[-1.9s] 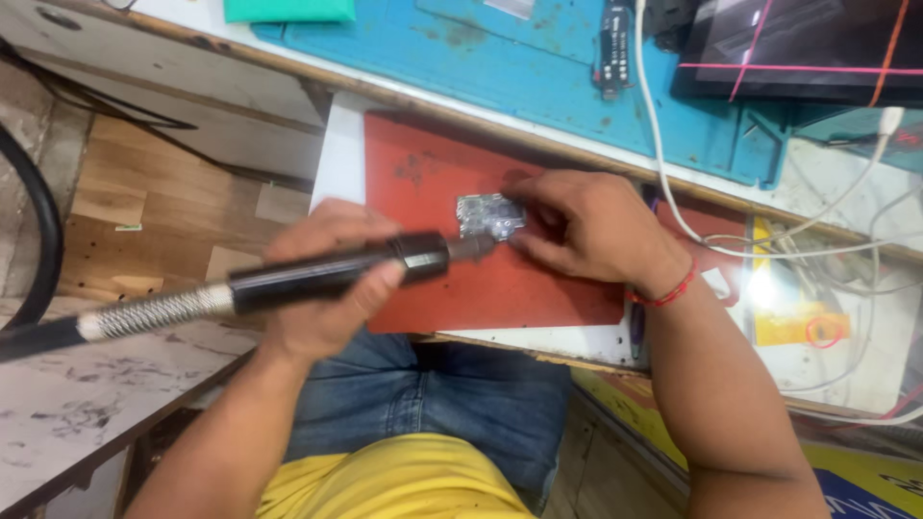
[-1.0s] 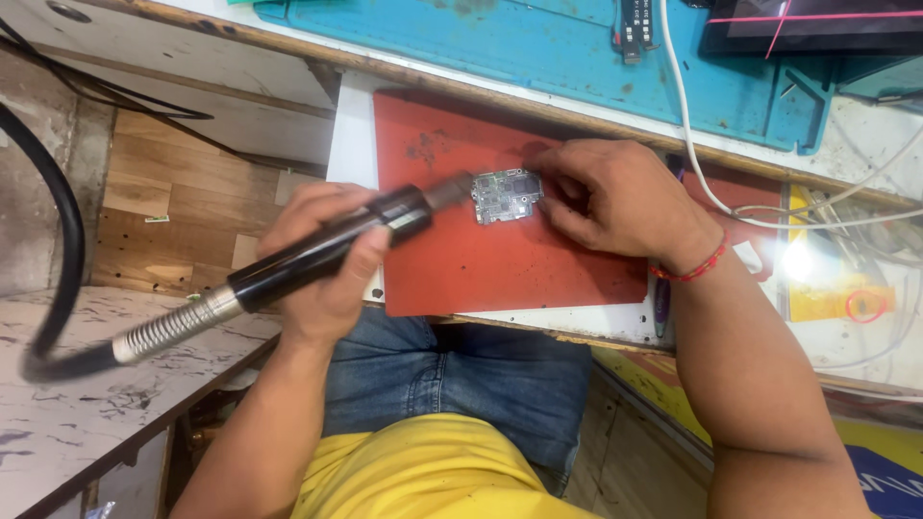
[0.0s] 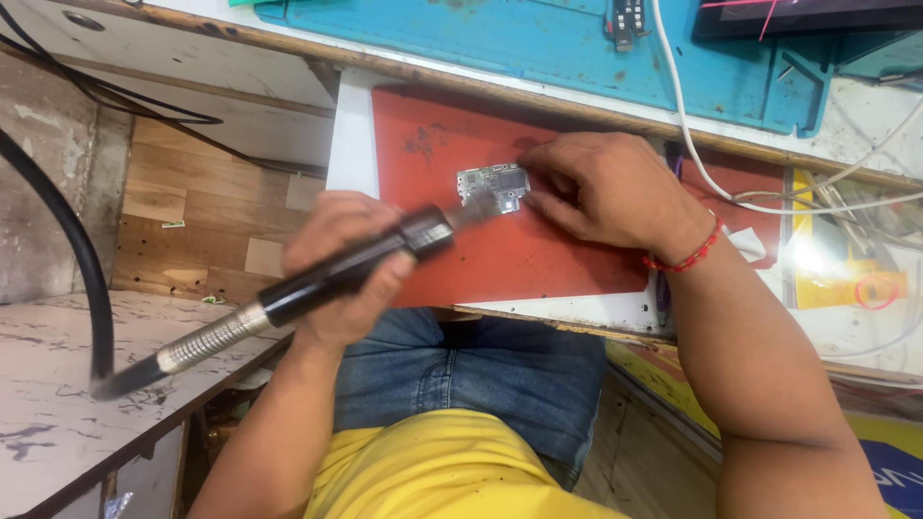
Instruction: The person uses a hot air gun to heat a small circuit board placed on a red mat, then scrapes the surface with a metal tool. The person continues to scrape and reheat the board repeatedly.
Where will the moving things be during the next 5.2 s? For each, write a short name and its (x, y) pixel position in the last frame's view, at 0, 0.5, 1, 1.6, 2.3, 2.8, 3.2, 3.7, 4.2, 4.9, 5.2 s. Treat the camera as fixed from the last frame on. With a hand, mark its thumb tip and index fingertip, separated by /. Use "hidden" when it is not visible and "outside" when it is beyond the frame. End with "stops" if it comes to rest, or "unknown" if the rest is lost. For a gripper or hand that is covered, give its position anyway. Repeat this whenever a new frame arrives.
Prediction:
black hot air gun: (339, 274) (358, 276) (356, 280) (343, 277) (349, 271) (343, 272) (335, 266) (348, 266) (350, 268) (341, 266) (327, 255)
left hand: (412, 261)/(395, 226) (429, 272)/(411, 232) (428, 269)/(414, 236) (418, 259)/(403, 225) (422, 262)/(408, 228) (412, 254)/(398, 222) (408, 252)/(394, 224) (422, 259)/(407, 220) (421, 250)/(407, 217) (410, 242)/(389, 214) (392, 232)/(379, 202)

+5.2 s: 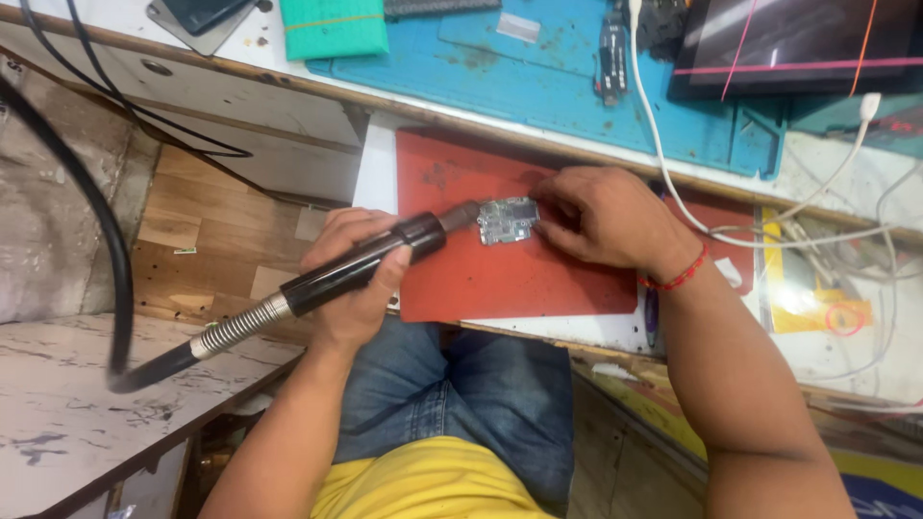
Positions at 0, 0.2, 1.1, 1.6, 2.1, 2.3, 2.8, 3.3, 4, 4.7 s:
black hot air gun: (349, 271) (349, 271) (358, 276) (359, 284) (365, 294) (350, 287) (363, 289) (371, 294) (356, 294) (355, 301)
left hand: (409, 251)/(397, 225) (412, 250)/(395, 225) (415, 255)/(395, 228) (424, 269)/(405, 244) (429, 286)/(418, 253) (413, 270)/(397, 245) (431, 277)/(415, 244) (438, 289)/(422, 256) (419, 280)/(404, 249) (422, 286)/(409, 253)

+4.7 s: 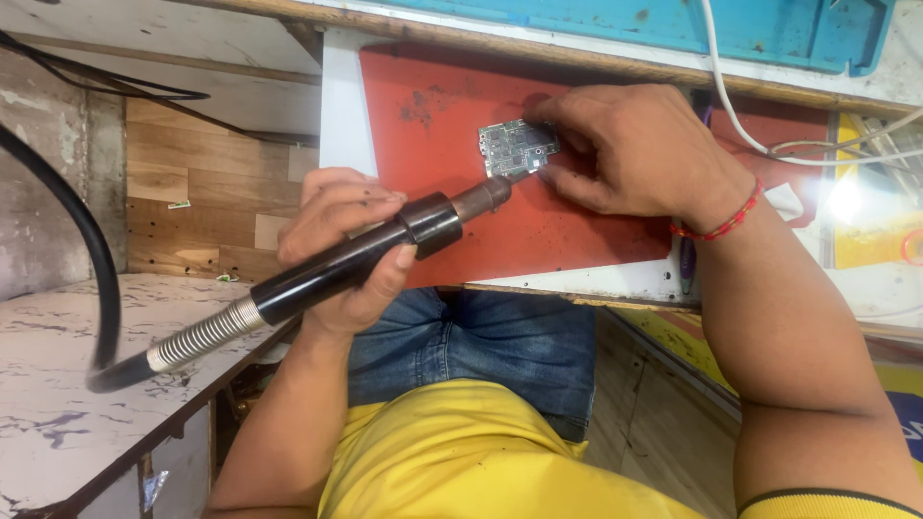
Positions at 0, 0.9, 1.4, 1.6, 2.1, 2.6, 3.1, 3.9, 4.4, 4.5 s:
black hot air gun: (337, 270) (332, 245) (354, 259) (354, 261) (356, 259) (359, 265) (338, 249) (348, 253) (339, 255) (333, 247)
small circuit board: (518, 148) (507, 158) (504, 156) (502, 156) (502, 157) (500, 159) (503, 170) (506, 161) (508, 163) (507, 170)
left hand: (413, 247)/(396, 208) (402, 213)/(377, 178) (430, 233)/(409, 204) (432, 237)/(412, 204) (434, 239)/(414, 204) (431, 248)/(411, 210) (404, 217)/(384, 185) (419, 242)/(404, 204) (410, 239)/(396, 204) (403, 228)/(384, 194)
right hand: (558, 169)/(537, 113) (548, 172)/(529, 120) (557, 160)/(534, 122) (556, 161)/(534, 123) (557, 161)/(535, 120) (548, 164)/(528, 126) (552, 172)/(531, 129) (553, 171)/(535, 128) (546, 188)/(532, 136) (549, 181)/(532, 138)

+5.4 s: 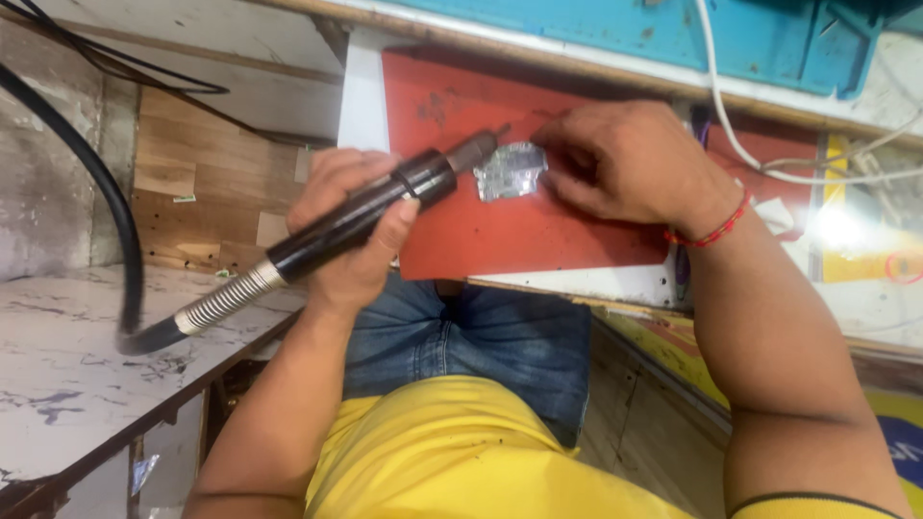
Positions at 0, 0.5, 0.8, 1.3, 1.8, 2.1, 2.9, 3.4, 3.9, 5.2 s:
black hot air gun: (346, 225) (337, 234) (344, 244) (363, 242) (363, 245) (346, 226) (348, 235) (361, 248) (340, 241) (344, 238)
small circuit board: (511, 172) (520, 152) (517, 153) (512, 161) (511, 163) (514, 165) (512, 153) (507, 161) (518, 151) (516, 152)
left hand: (415, 202)/(392, 167) (406, 210)/(386, 179) (423, 234)/(410, 199) (435, 233)/(421, 195) (434, 231)/(420, 202) (414, 199)/(393, 167) (424, 222)/(405, 187) (437, 246)/(421, 205) (411, 218)/(395, 191) (413, 216)/(398, 190)
right hand: (555, 176)/(542, 141) (564, 162)/(551, 124) (561, 164)/(548, 125) (559, 170)/(545, 137) (554, 170)/(541, 137) (554, 170)/(542, 137) (557, 164)/(544, 127) (554, 172)/(543, 136) (562, 160)/(552, 125) (561, 159)/(550, 124)

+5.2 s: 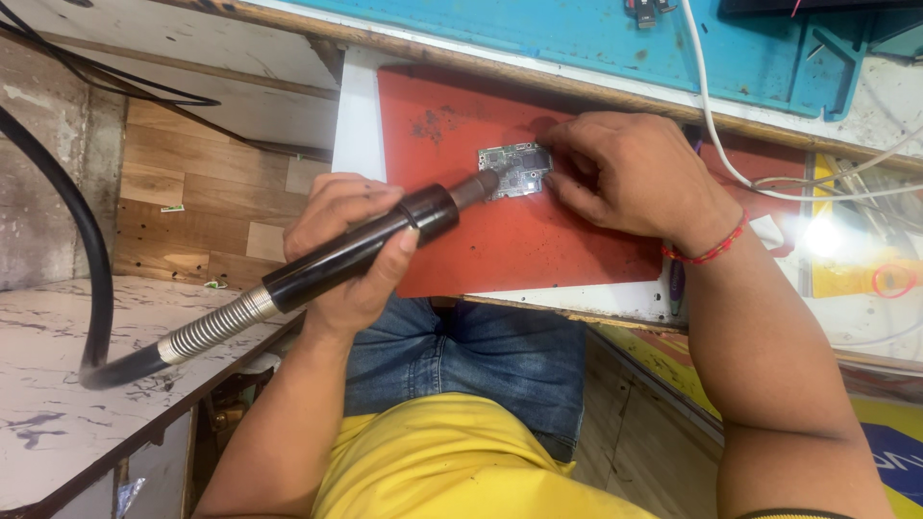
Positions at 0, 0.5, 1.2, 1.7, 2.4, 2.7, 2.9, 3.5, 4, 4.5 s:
black hot air gun: (343, 257) (349, 263) (387, 252) hidden outside stops
small circuit board: (515, 170) (517, 171) (502, 169) (502, 169) (502, 169) (502, 169) (521, 203) (494, 204) (483, 200) (482, 200)
purple toothbrush: (678, 271) (678, 271) (678, 271) (678, 271) (678, 271) (678, 271) (687, 231) (592, 241) (535, 269) (536, 261)
left hand: (413, 235)/(398, 208) (419, 241)/(401, 211) (419, 253)/(389, 173) outside (310, 38)/(310, 41) (526, 228)/(501, 151) (520, 229)/(496, 176) (495, 235)/(474, 188) (485, 231)/(455, 178) (473, 243)/(454, 198)
right hand: (559, 177)/(548, 142) (560, 179)/(550, 144) (473, 250)/(455, 179) (541, 187)/(600, 99) (629, 205)/(648, 173) (670, 246)/(711, 222) (685, 249)/(696, 240) (600, 266)/(598, 234) (565, 272)/(532, 208) (550, 276)/(519, 219)

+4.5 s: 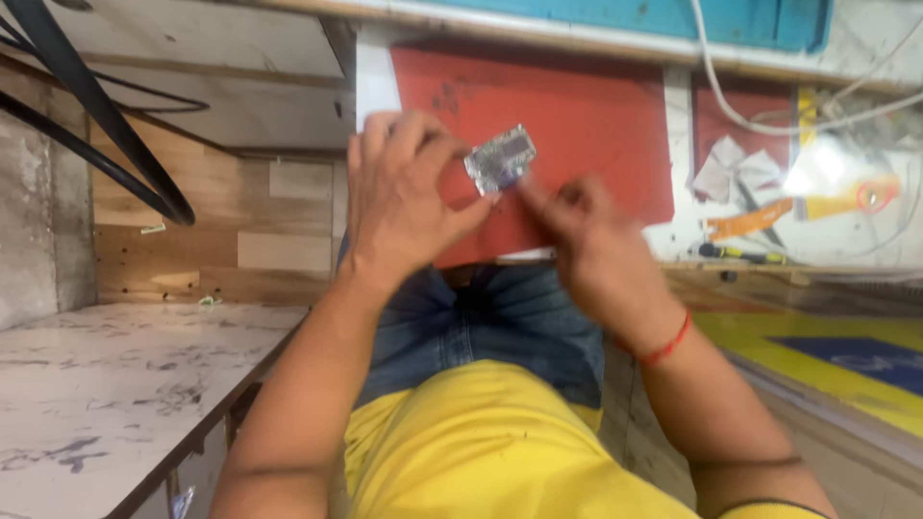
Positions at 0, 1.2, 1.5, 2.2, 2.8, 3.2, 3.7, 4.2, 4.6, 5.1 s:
small circuit board: (499, 160) (501, 194) (506, 187) (506, 189) (500, 190) stops
purple toothbrush: (551, 216) (555, 194) (550, 222) (531, 243) (562, 186) (547, 201) (553, 189) (547, 228) (553, 201) (543, 210)
right hand: (563, 232)/(527, 181) (567, 241)/(534, 190) (563, 244)/(525, 195) (559, 241)/(522, 193) (576, 233)/(539, 184) (571, 232)/(532, 181) (572, 242)/(535, 193) (560, 242)/(519, 184) (572, 252)/(533, 200) (562, 250)/(521, 193)

